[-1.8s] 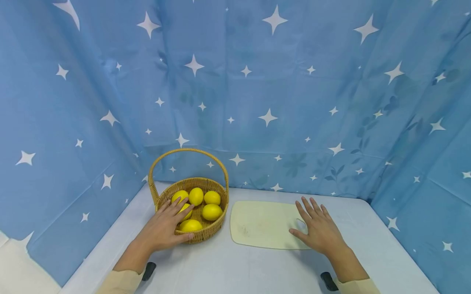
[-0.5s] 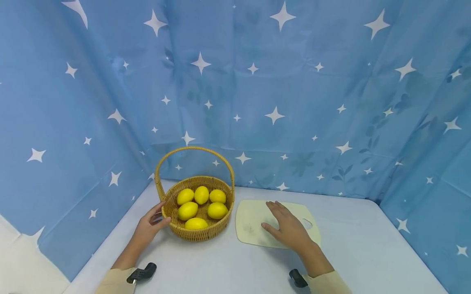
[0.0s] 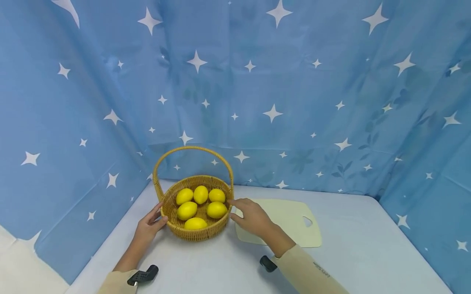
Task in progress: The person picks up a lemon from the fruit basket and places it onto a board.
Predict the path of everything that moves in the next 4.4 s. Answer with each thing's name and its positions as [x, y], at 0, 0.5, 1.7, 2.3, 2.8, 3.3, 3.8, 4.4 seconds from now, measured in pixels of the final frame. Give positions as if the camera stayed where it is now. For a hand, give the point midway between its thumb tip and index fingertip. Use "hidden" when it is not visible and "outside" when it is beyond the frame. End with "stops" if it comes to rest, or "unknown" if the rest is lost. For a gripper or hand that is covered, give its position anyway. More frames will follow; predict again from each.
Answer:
yellow lemon: [216, 210] [216, 210] [212, 210] [209, 210] [215, 209] [239, 208] [249, 207] [248, 207]
right hand: [232, 209] [212, 208] [214, 210] [213, 208] [220, 209] [241, 210] [252, 207] [252, 206]

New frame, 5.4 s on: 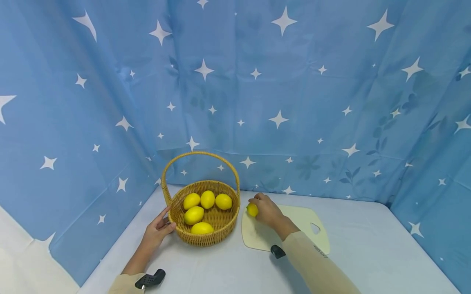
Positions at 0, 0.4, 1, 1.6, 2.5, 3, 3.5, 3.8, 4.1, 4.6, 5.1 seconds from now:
yellow lemon: [202, 229] [202, 229] [202, 229] [202, 229] [197, 226] [197, 225] [201, 221] [206, 218] [213, 215] [225, 213] [245, 209]
right hand: [256, 210] [255, 209] [235, 215] [208, 225] [202, 227] [202, 226] [203, 223] [208, 219] [215, 216] [227, 215] [247, 211]

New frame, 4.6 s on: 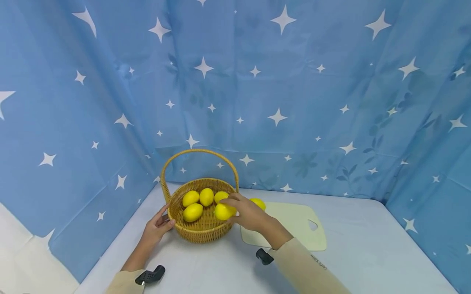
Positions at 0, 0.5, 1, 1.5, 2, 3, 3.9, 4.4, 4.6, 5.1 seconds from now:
yellow lemon: [224, 211] [244, 206] [261, 205] [272, 206] [279, 208] stops
right hand: [227, 213] [246, 208] [264, 206] [275, 207] [282, 209] [283, 210] [282, 207] [275, 204] [268, 206] [242, 210]

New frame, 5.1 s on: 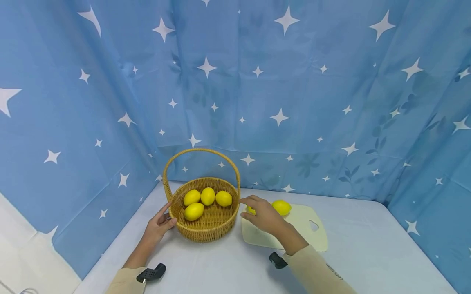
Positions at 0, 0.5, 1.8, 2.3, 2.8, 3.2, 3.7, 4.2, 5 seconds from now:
yellow lemon: [194, 212] [194, 212] [193, 212] [193, 214] [190, 219] [191, 220] [195, 217] [206, 213] [229, 206]
right hand: [243, 209] [215, 212] [198, 213] [195, 219] [191, 218] [193, 218] [199, 216] [207, 215] [233, 207]

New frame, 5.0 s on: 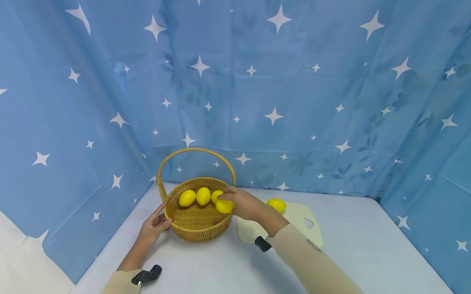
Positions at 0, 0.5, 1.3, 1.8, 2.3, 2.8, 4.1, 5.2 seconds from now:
yellow lemon: [224, 205] [251, 205] [286, 207] [299, 210] stops
right hand: [229, 207] [253, 203] [288, 210] [304, 213] [307, 212] [304, 210] [291, 206] [223, 208]

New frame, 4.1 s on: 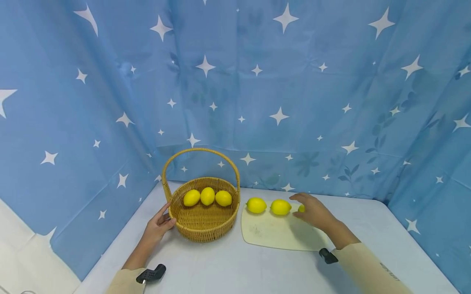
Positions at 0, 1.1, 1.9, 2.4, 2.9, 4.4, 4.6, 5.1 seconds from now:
yellow lemon: [224, 198] [224, 198] hidden hidden hidden [210, 212] [212, 211] [220, 209]
right hand: [296, 208] [227, 209] [215, 203] [216, 199] [215, 199] [215, 212] [216, 212] [222, 209]

